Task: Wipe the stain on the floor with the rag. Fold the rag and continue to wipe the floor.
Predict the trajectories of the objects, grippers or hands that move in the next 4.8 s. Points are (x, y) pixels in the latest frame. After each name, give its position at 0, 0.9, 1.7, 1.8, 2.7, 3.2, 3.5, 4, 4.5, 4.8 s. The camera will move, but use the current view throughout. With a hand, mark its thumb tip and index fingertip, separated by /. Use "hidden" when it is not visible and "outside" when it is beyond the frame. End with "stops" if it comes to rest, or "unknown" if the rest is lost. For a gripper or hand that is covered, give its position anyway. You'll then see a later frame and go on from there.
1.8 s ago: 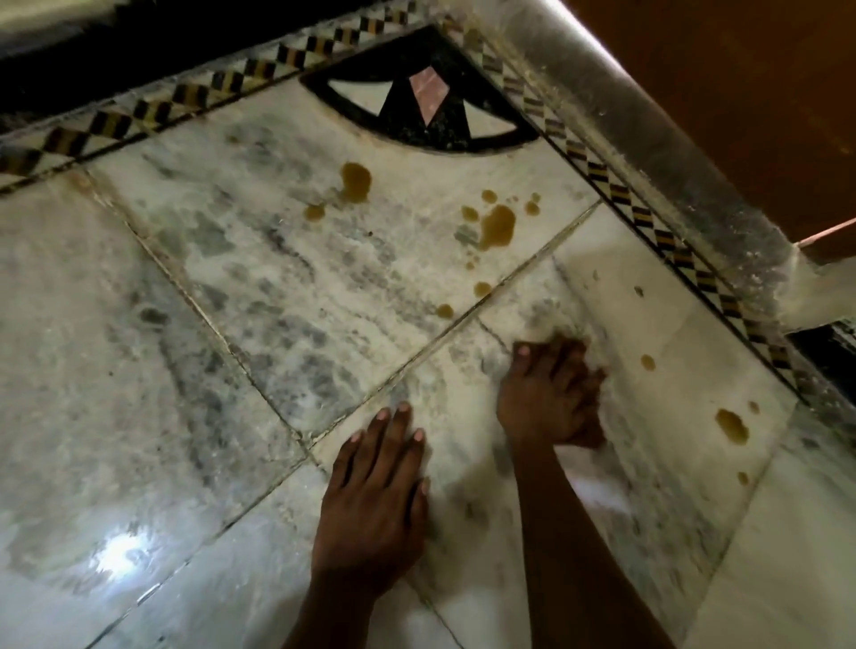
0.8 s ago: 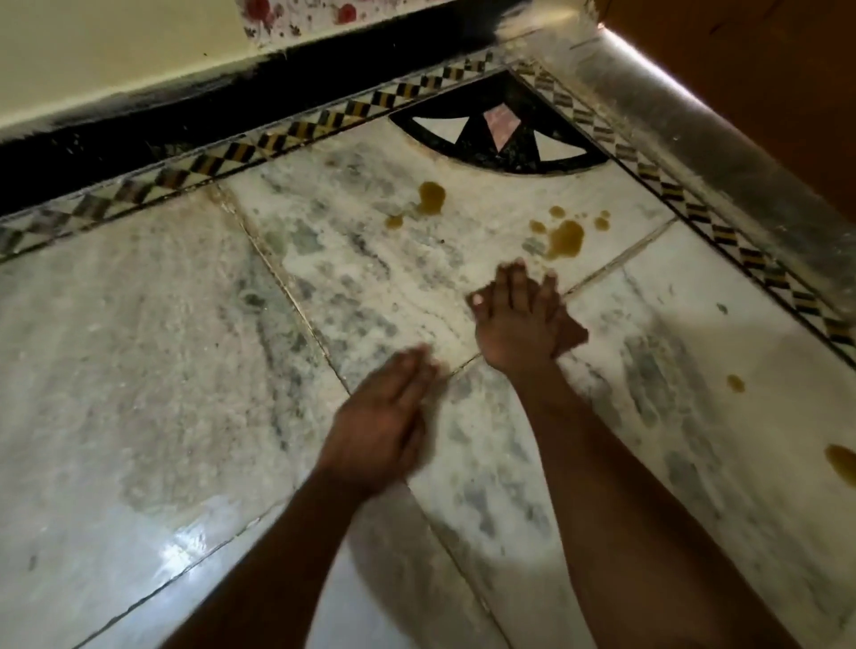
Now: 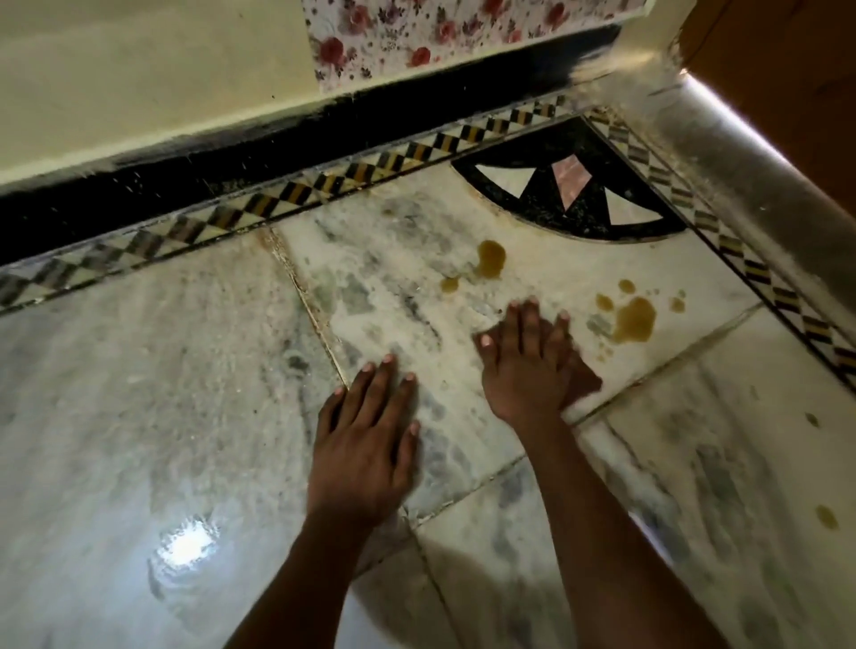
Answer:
maroon cloth rag: (538, 357) (538, 511) outside outside outside outside outside outside outside outside
left hand: (410, 423)/(404, 373) (417, 431)/(401, 378) outside outside unknown
right hand: (486, 339)/(511, 309) (516, 461)/(499, 444) outside/(799, 575) outside/(855, 628) outside outside outside outside outside outside

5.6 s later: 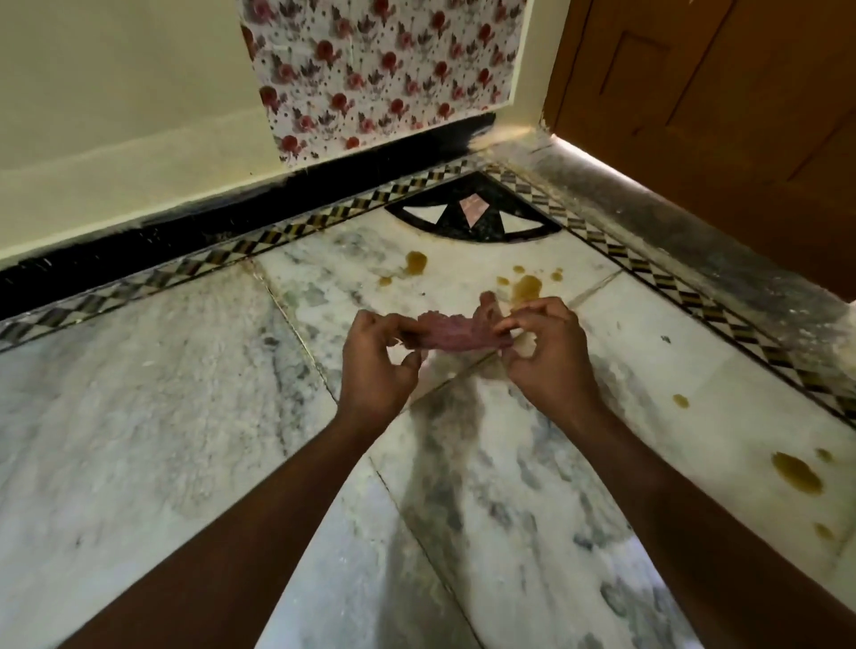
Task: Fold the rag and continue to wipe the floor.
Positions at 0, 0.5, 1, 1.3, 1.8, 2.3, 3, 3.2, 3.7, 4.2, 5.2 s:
maroon cloth rag: (456, 332) (436, 299) (404, 256) (419, 268) (414, 248) (414, 255) (393, 310) (452, 325) (456, 308) (504, 239) (474, 237)
left hand: (423, 352)/(425, 330) (329, 331)/(304, 315) (322, 333)/(298, 315) (323, 334)/(300, 315) (321, 335)/(298, 316) (321, 333)/(298, 314) (323, 327)/(302, 311) (327, 331)/(310, 315) (399, 293)/(386, 276) stops
right hand: (505, 349)/(496, 330) (412, 306)/(437, 287) (381, 263)/(398, 246) (404, 276)/(422, 259) (394, 246)/(418, 233) (389, 257)/(410, 240) (376, 323)/(382, 295) (435, 336)/(448, 313) (433, 313)/(442, 289) (479, 236)/(514, 230) (456, 237)/(479, 224)

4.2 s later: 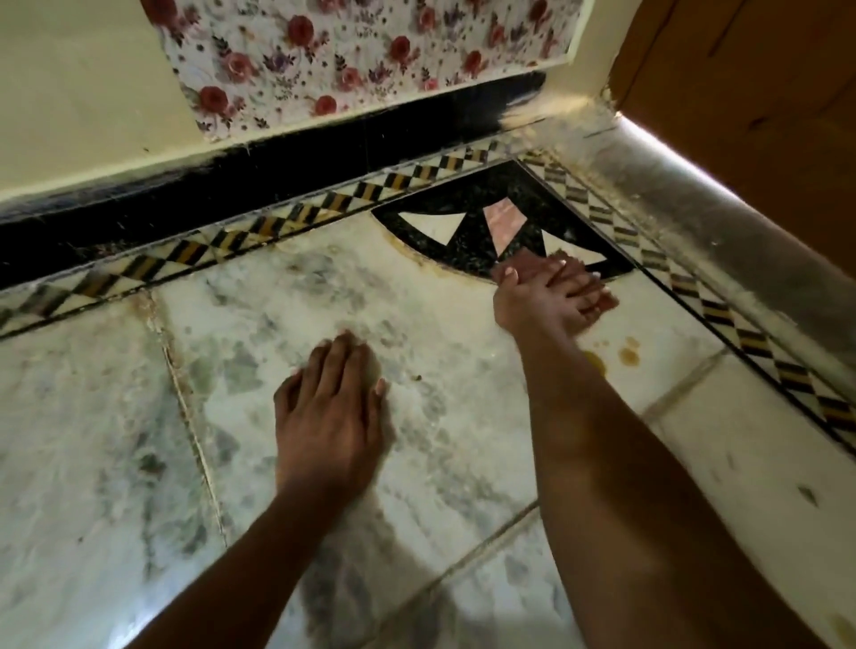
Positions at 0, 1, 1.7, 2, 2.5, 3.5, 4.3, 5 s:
maroon cloth rag: (548, 278) (504, 272) (512, 385) (494, 378) (531, 400) (584, 460) (635, 601) (669, 600)
left hand: (375, 383)/(360, 344) (371, 380)/(358, 343) (374, 380)/(358, 346) (374, 381)/(361, 347) (373, 381)/(359, 350) (374, 383)/(359, 353) (474, 610)/(473, 520) (473, 611)/(470, 521)
right hand: (512, 271)/(565, 264) (477, 272)/(512, 250) (493, 409)/(528, 363) (471, 394)/(503, 342) (514, 421)/(522, 365) (558, 489)/(582, 428) (602, 636)/(609, 548) (721, 633)/(693, 597)

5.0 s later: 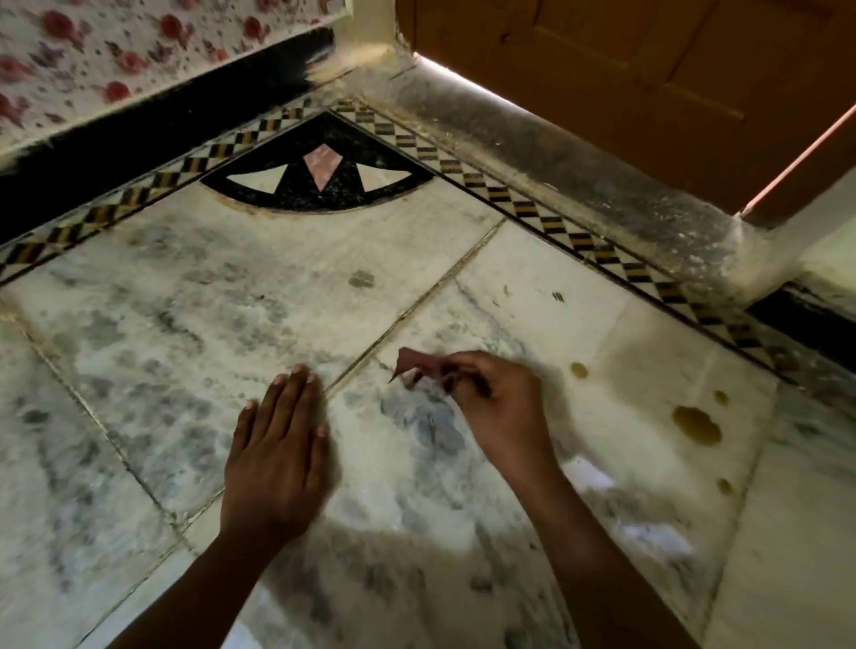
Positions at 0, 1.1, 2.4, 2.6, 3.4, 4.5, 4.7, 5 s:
maroon cloth rag: (428, 367) (541, 398) (693, 508) (652, 428) (785, 464) (631, 373) (696, 437) (589, 325)
left hand: (319, 429)/(309, 376) (319, 429)/(309, 378) (500, 443)/(484, 395) (499, 441)/(482, 395) (495, 440)/(483, 393) stops
right hand: (464, 375)/(439, 358) (525, 400)/(576, 366) (669, 508)/(712, 478) (624, 430)/(645, 390) (745, 433)/(782, 426) (610, 371)/(632, 339) (673, 439)/(694, 403) (572, 324)/(596, 294)

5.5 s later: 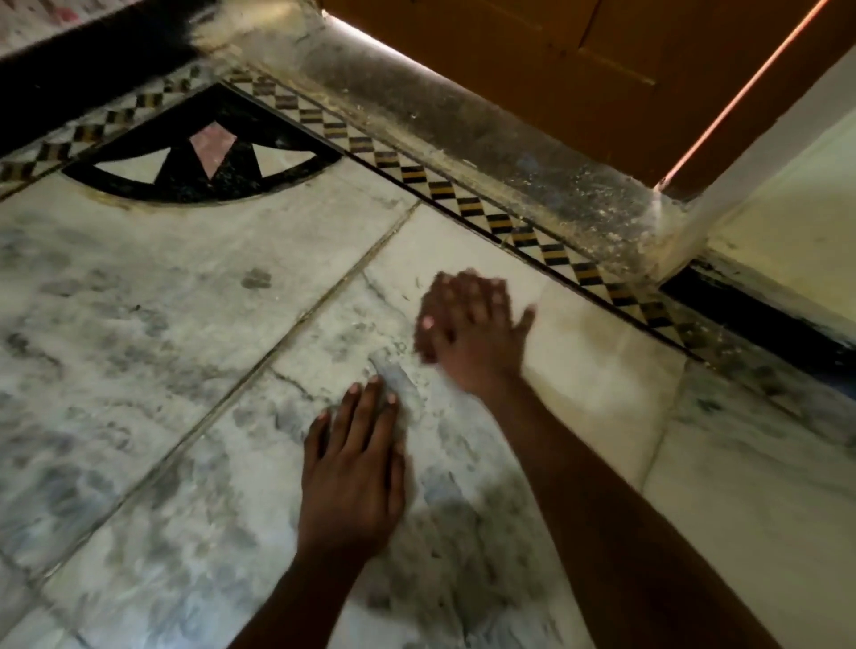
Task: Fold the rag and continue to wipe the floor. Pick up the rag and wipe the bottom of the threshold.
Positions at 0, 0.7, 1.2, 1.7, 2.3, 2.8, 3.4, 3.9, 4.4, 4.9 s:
maroon cloth rag: (457, 314) (579, 477) (573, 500) (431, 453) hidden hidden hidden hidden hidden hidden
left hand: (396, 446)/(388, 393) (396, 443)/(387, 395) (383, 483)/(378, 428) (367, 524)/(368, 454) unknown
right hand: (437, 317)/(457, 279) (555, 489)/(583, 432) (541, 516)/(556, 456) (435, 449)/(422, 421) unknown

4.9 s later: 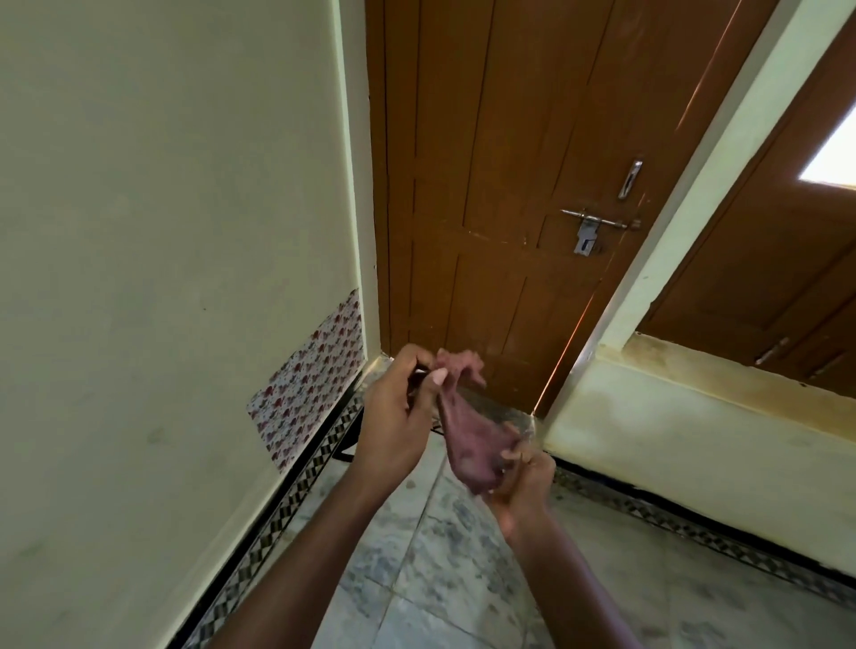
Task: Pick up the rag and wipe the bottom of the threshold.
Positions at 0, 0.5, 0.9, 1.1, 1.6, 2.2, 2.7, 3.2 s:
maroon cloth rag: (471, 431) (466, 392) (542, 458) (591, 442) (714, 400) (719, 348) (709, 348) (655, 340)
left hand: (440, 367)/(443, 375) (430, 311)/(441, 312) (517, 432)/(487, 368) (562, 428)/(558, 391) (695, 398)/(697, 375) (702, 335)/(700, 330) (685, 342)/(696, 335) (648, 353)/(641, 347)
right hand: (497, 460)/(484, 419) (459, 418)/(466, 375) (554, 427)/(545, 426) (603, 421)/(615, 414) (720, 425)/(723, 394) (732, 354)/(734, 350) (724, 348)/(724, 342) (679, 350)/(672, 346)

